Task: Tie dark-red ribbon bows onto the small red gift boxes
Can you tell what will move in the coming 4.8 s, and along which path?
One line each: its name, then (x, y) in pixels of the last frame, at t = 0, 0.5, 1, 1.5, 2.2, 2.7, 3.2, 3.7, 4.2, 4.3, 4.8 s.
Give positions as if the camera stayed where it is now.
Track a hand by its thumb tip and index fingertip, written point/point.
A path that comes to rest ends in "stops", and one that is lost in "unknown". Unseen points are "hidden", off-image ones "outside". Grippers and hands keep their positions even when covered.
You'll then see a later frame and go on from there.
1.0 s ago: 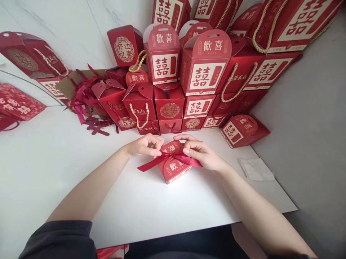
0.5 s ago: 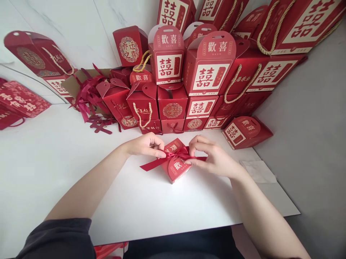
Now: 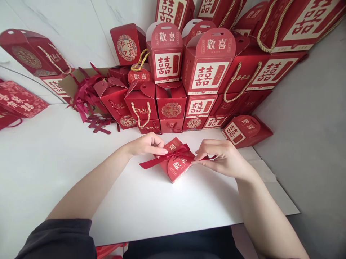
small red gift box: (176, 160) (176, 161) (176, 161) (177, 161) (179, 163) (180, 165) (181, 165) (177, 160) (176, 157) (176, 157) (173, 159)
dark-red satin ribbon: (174, 155) (175, 156) (176, 155) (178, 156) (179, 158) (180, 159) (180, 159) (177, 155) (176, 152) (176, 151) (172, 152)
left hand: (168, 154)/(155, 156) (165, 165)/(156, 155) (167, 169)/(163, 154) (174, 161)/(167, 160) (171, 159)/(157, 166) (168, 171)/(155, 176) (167, 165)/(167, 158) (169, 167)/(156, 154) (164, 163)/(155, 150) (163, 164)/(154, 150) (167, 146)/(157, 154)
right hand: (196, 161)/(198, 164) (208, 156)/(203, 155) (186, 150)/(189, 157) (185, 150)/(188, 157) (184, 147)/(192, 158) (187, 145)/(192, 157) (186, 149)/(191, 157) (186, 148)/(193, 158) (187, 145)/(191, 155) (188, 144)/(191, 155) (192, 140)/(196, 161)

